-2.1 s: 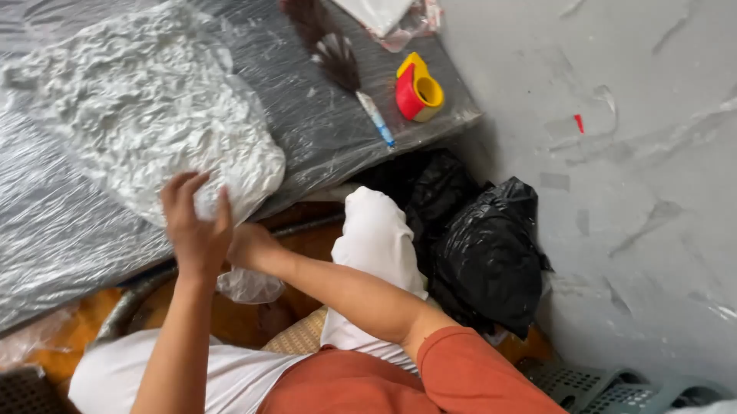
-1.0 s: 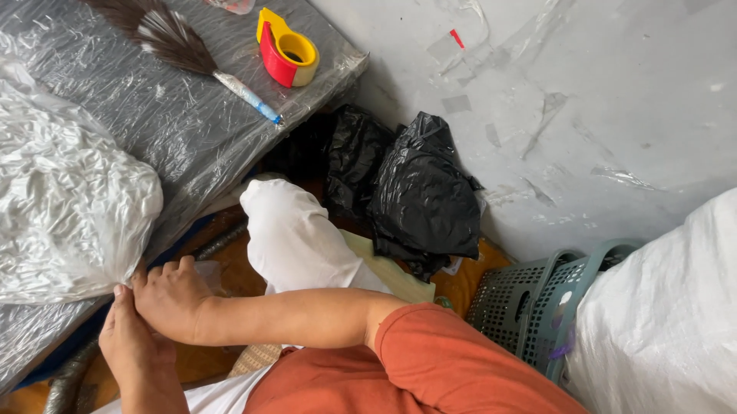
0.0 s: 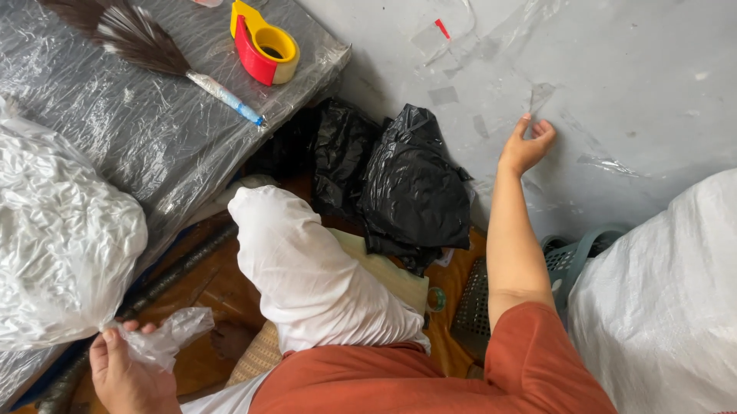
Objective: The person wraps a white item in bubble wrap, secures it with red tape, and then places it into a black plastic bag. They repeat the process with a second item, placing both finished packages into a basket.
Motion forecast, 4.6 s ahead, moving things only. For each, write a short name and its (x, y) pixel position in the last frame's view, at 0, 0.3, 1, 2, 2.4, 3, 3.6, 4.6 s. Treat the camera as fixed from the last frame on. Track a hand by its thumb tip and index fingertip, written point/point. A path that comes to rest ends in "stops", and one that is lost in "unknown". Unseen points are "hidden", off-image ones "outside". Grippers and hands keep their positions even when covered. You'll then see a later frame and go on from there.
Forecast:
white item in clear plastic wrap: (58, 236) (59, 236) outside outside outside outside outside outside
strip of clear tape: (537, 101) (537, 100) (142, 301) (104, 350) (93, 365) outside (86, 374) (99, 364)
left hand: (109, 327)/(114, 334) (108, 329)/(119, 326) (114, 322)/(134, 308) (117, 314)/(143, 308) (110, 329)/(143, 321) (122, 326)/(143, 319) (135, 327)/(147, 315) (130, 336)/(140, 321)
right hand: (530, 115)/(541, 122) (529, 119)/(531, 121) (221, 253)/(201, 258) (143, 297)/(146, 297) (103, 340)/(116, 345) (103, 373)/(82, 358) (136, 318)/(127, 314) (165, 308)/(181, 298)

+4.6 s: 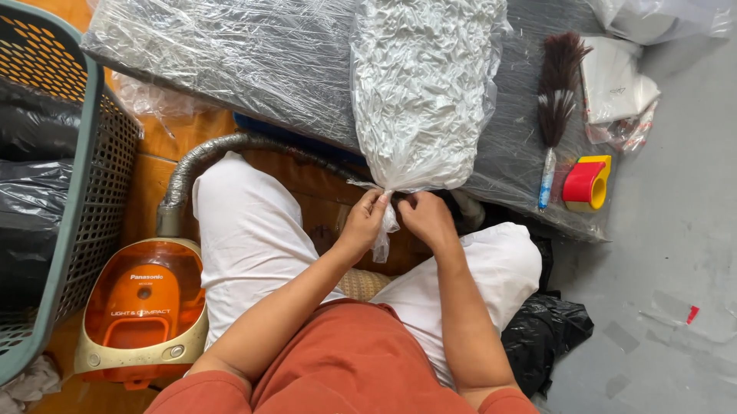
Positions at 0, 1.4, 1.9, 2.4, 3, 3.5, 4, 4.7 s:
white item in clear plastic wrap: (424, 90) (421, 87) (431, 86) (447, 77) (468, 71) (459, 68) (445, 57) (443, 45)
left hand: (384, 194)/(390, 194) (380, 198)/(386, 201) (371, 201)/(373, 193) (401, 164)/(392, 168) (431, 160)/(442, 142) (424, 162)/(433, 123) (419, 159)/(416, 118) (451, 118)/(414, 92)
right hand: (399, 205)/(403, 211) (382, 198)/(379, 200) (393, 198)/(409, 173) (417, 185)/(428, 177) (444, 174)/(454, 175) (448, 158)/(459, 157) (421, 165)/(445, 119) (433, 135)/(438, 93)

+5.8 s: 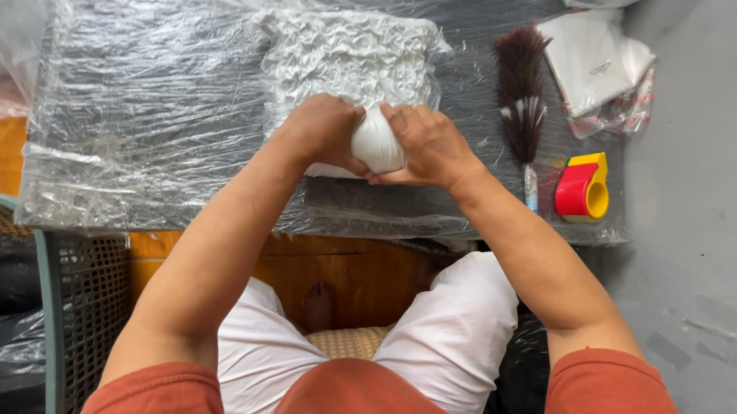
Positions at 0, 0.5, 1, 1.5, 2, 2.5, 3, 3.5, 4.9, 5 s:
white item in clear plastic wrap: (355, 94) (362, 98) (364, 91) (364, 74) (367, 52) (366, 64) (363, 82) (362, 108) (386, 132) (391, 137)
left hand: (365, 178)/(352, 128) (379, 151)/(368, 92) (378, 69)/(363, 86) (370, 7)/(360, 2) outside/(355, 9) outside/(354, 16) (359, 18)/(350, 31) (379, 174)/(376, 58) (377, 189)/(386, 112) (380, 193)/(397, 122)
right hand: (375, 182)/(382, 103) (379, 155)/(376, 124) (376, 79)/(382, 56) (374, 12)/(388, 36) outside/(380, 17) outside/(372, 25) (368, 20)/(371, 47) (376, 107)/(390, 62) (405, 185)/(399, 128) (406, 190)/(409, 136)

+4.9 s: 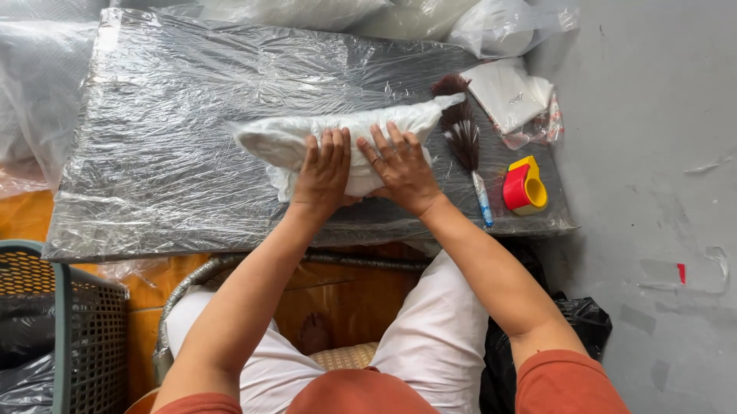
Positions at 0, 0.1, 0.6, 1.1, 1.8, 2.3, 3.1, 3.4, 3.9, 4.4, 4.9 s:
white item in clear plastic wrap: (349, 149) (354, 154) (348, 155) (359, 159) (350, 162) (327, 168) (338, 167) (346, 162) (345, 150) (351, 148) (348, 157)
red and yellow tape dispenser: (524, 186) (524, 186) (524, 186) (524, 182) (472, 150) (357, 145) (345, 146) (348, 151) (355, 189) (378, 252) (373, 250)
left hand: (350, 200)/(346, 132) (354, 205)/(356, 141) (363, 202)/(376, 150) (362, 201)/(374, 159) (361, 198)/(370, 162) (357, 197)/(364, 163) (354, 215)/(344, 153) (356, 210)/(349, 151) (360, 199)/(348, 138) (362, 197)/(346, 129) (373, 212)/(347, 139)
right hand: (372, 193)/(356, 141) (374, 198)/(365, 147) (361, 204)/(376, 148) (508, 188)/(534, 185) (502, 138)/(487, 142) (364, 109)/(368, 129) (334, 118)/(349, 143) (338, 131)/(350, 154) (352, 184)/(360, 199) (389, 256)/(389, 259) (382, 251)/(383, 260)

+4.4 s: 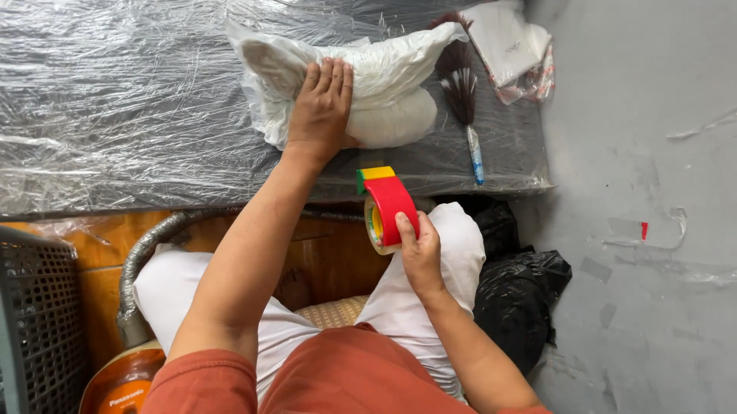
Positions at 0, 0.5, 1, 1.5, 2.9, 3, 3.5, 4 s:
white item in clear plastic wrap: (351, 90) (354, 100) (353, 100) (358, 99) (359, 104) (360, 104) (351, 97) (351, 99)
red and yellow tape dispenser: (388, 209) (379, 207) (366, 207) (511, 152) (517, 154) stops
left hand: (360, 147)/(349, 65) (378, 165)/(354, 78) (366, 157)/(352, 80) (369, 160)/(353, 83) (353, 159)/(369, 79) (352, 161)/(371, 77) (357, 152)/(326, 156) (354, 146)/(351, 156)
right hand: (399, 214)/(395, 217) (388, 207)/(386, 216) (377, 178)/(369, 198) (510, 163)/(516, 166) (357, 60)/(357, 55) (360, 58)/(359, 54) (362, 53)/(363, 55) (364, 48)/(367, 52)

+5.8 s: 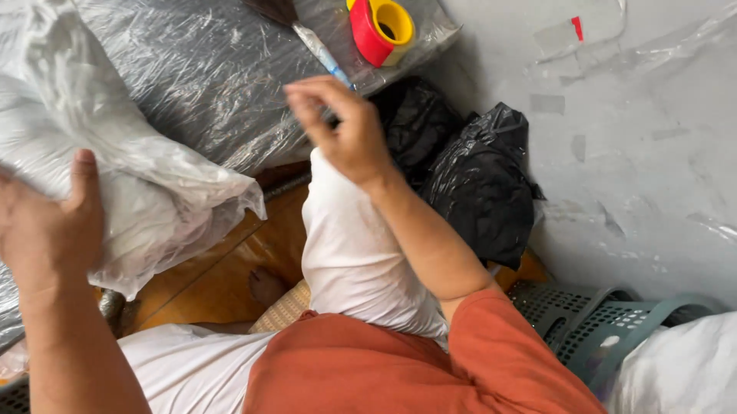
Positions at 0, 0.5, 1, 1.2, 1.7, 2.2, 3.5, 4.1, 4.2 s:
white item in clear plastic wrap: (104, 173) (98, 169) (92, 165) (90, 164) hidden hidden outside outside outside
black plastic bag: (484, 184) (472, 183) (478, 166) (463, 103) outside outside outside outside outside
right hand: (298, 106)/(288, 98) (484, 158)/(490, 154) (513, 159)/(513, 154) (499, 105)/(479, 100) outside outside (33, 154)/(89, 40) (117, 171)/(137, 84) (146, 147)/(154, 81)

